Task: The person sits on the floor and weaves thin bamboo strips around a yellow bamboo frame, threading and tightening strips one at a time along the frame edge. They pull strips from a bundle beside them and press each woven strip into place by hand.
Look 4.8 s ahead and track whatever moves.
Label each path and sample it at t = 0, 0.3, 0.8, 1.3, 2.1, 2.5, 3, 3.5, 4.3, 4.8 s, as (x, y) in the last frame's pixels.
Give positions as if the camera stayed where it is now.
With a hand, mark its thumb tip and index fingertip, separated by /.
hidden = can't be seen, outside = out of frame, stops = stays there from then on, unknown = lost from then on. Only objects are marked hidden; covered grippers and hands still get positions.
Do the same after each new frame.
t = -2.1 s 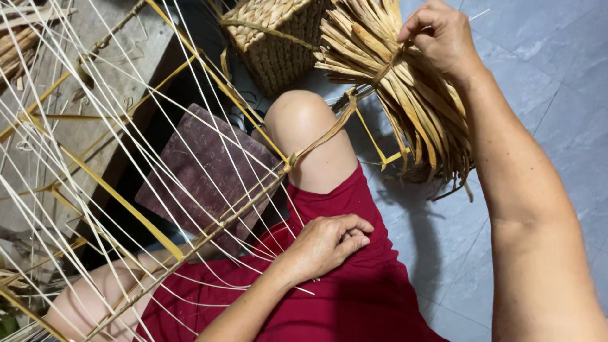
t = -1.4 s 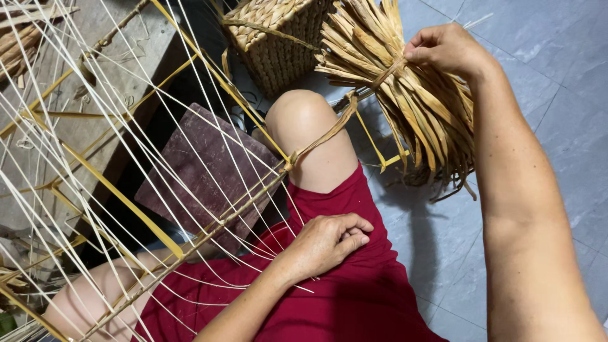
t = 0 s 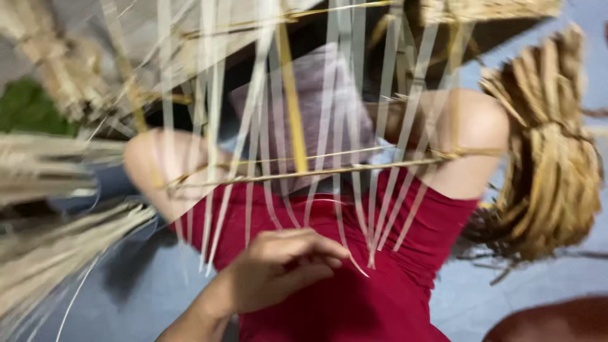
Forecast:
yellow basket frame with thin white spokes: (290, 95) (290, 95) (310, 65) (299, 66) (297, 68) (310, 79) (313, 80) (311, 96) (295, 111) (299, 120)
flat tan weaving strip: hidden (475, 177) (248, 154) (229, 163) (249, 177) (332, 207) (355, 210) (355, 204) (326, 205) (341, 218)
left hand: (324, 267)/(335, 249) (167, 206)/(173, 194) (207, 199)/(217, 196) (174, 176)/(187, 173) (150, 169)/(162, 167) (190, 170)/(191, 159) (205, 190)/(210, 184) (204, 193)/(211, 185) (183, 201)/(186, 197) (225, 208)/(209, 194)

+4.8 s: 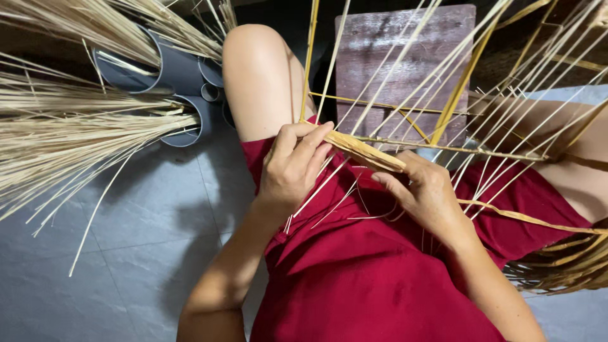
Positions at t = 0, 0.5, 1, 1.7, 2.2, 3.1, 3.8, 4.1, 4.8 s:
flat tan weaving strip: (470, 202) (479, 213) (499, 234) (494, 259) (399, 189) (490, 256) (514, 267) (498, 257) (386, 145)
left hand: (329, 146)/(328, 123) (304, 138)/(302, 123) (288, 123)/(284, 119) (330, 144)/(332, 126) (303, 135)/(309, 115) (298, 124)/(302, 112) (318, 115)/(327, 109) (314, 110)/(321, 106) (318, 118)/(314, 115)
right hand: (379, 176)/(384, 163) (389, 171)/(393, 159) (399, 185)/(400, 176) (397, 191)/(398, 187) (406, 195)/(404, 183) (345, 105)/(343, 103) (350, 130)/(360, 116) (352, 139)/(364, 133) (389, 154)/(391, 146)

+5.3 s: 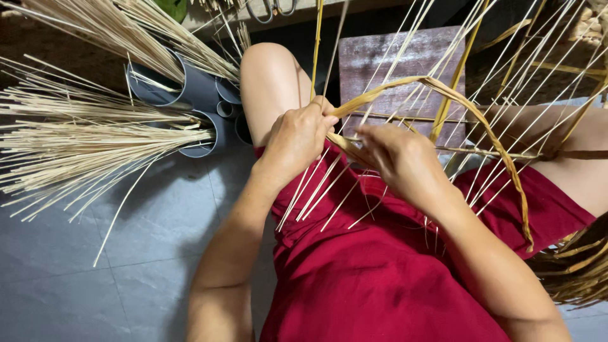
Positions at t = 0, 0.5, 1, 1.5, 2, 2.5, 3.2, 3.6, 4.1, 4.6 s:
flat tan weaving strip: (456, 95) (453, 109) (489, 125) (495, 156) (513, 181) (491, 180) (492, 186) (498, 190) stops
left hand: (334, 116)/(328, 115) (324, 117)/(329, 117) (335, 128)/(346, 125) (341, 116)/(344, 123) (320, 112)/(319, 98) (341, 120)/(342, 111) (346, 117)/(344, 119) (352, 128)/(357, 125) (356, 114)/(357, 120) (341, 155)/(338, 153)
right hand: (367, 141)/(359, 125) (412, 80)/(407, 82) (393, 94)/(383, 86) (393, 149)/(402, 138) (409, 158)/(418, 151) (368, 155)/(375, 143) (364, 124)/(365, 116) (368, 127)/(378, 107) (369, 137)/(382, 134) (371, 134)/(384, 136)

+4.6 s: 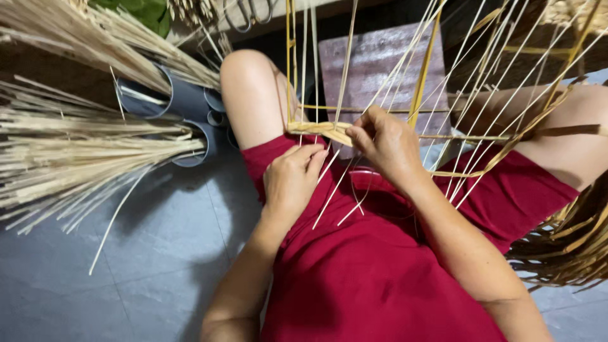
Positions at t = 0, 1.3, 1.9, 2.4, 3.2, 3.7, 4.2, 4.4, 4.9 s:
yellow basket frame with thin white spokes: (426, 68) (421, 76) (407, 68) (410, 59) (425, 71) stops
flat tan weaving strip: (470, 175) (467, 177) (411, 177) (418, 177) (453, 181) (484, 175) (468, 180) stops
flat pale tan weaving strip: hidden hidden hidden hidden outside (512, 159) (504, 159) stops
left hand: (323, 151)/(320, 150) (320, 153)/(318, 149) (321, 115)/(319, 114) (325, 116)/(323, 113) (336, 114)/(333, 107) (333, 119)/(327, 116) (327, 134)/(326, 130) (327, 137)/(324, 133) (338, 122)/(330, 119)
right hand: (350, 129)/(363, 131) (347, 129)/(359, 128) outside outside (568, 155)/(566, 139) (378, 134)/(375, 119) (353, 131)/(358, 120) (343, 134)/(347, 117) (338, 133)/(350, 123)

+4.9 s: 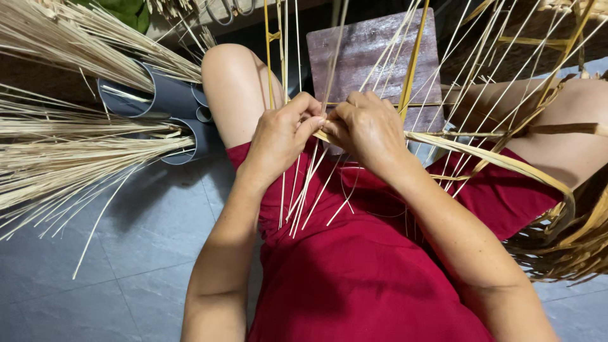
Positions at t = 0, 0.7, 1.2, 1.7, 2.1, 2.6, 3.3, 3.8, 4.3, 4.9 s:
yellow basket frame with thin white spokes: (412, 65) (413, 64) (415, 58) (415, 55) (416, 54) (415, 51) (420, 45) (412, 59) stops
flat tan weaving strip: (454, 178) (405, 114) (440, 100) (456, 49) (427, 41) (438, 54) (371, 106) (412, 131) (472, 117) (452, 126)
flat pale tan weaving strip: (494, 158) (531, 157) (509, 144) (509, 152) (510, 150) (495, 169) (441, 168) (460, 182) (416, 165) (465, 186)
left hand: (323, 118)/(316, 114) (336, 125)/(340, 119) (331, 115)/(329, 114) (329, 118)/(328, 117) (327, 116)/(328, 114) (326, 110)/(325, 113) (338, 120)/(345, 110) (338, 107)/(344, 113) (336, 114)/(330, 96) (340, 104)/(340, 104)
right hand: (325, 128)/(337, 118) (401, 118)/(403, 107) (386, 112)/(388, 87) (372, 106)/(370, 109) (363, 83)/(364, 79) (385, 82)/(377, 84) (346, 71)/(354, 64) (408, 131)/(412, 130) (398, 142)/(407, 131) (350, 140)/(352, 128)

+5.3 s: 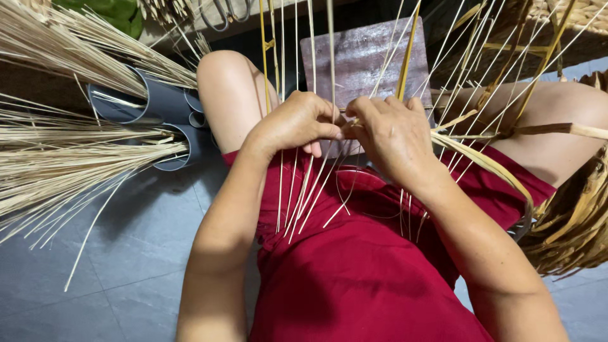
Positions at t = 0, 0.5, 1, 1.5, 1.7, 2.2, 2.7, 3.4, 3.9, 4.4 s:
yellow basket frame with thin white spokes: (406, 65) (408, 62) (409, 61) (405, 66) (410, 61) (410, 64) (413, 61) (416, 30) (419, 42) (428, 34)
flat tan weaving strip: (448, 124) (446, 135) (449, 148) (400, 152) (413, 158) (379, 153) (430, 160) (443, 150) (443, 157) (451, 155)
flat pale tan weaving strip: (480, 159) (480, 130) (514, 114) (496, 79) (502, 91) (492, 114) (495, 109) (487, 96) (479, 108) (486, 103)
left hand: (340, 132)/(341, 131) (342, 120)/(339, 120) (338, 125)/(339, 122) (344, 119)/(342, 120) (349, 126)/(356, 118) (352, 111)/(353, 119) (266, 114)/(261, 102) (256, 101)/(261, 84) (264, 107)/(263, 85) (270, 103)/(257, 79)
right hand: (351, 129)/(355, 117) (372, 139)/(374, 110) (364, 99)/(363, 90) (406, 101)/(398, 101) (387, 93)/(386, 89) (389, 137)/(404, 133) (535, 102)/(557, 73) (551, 62)/(585, 25) (550, 73)/(575, 42) (574, 80)/(604, 48)

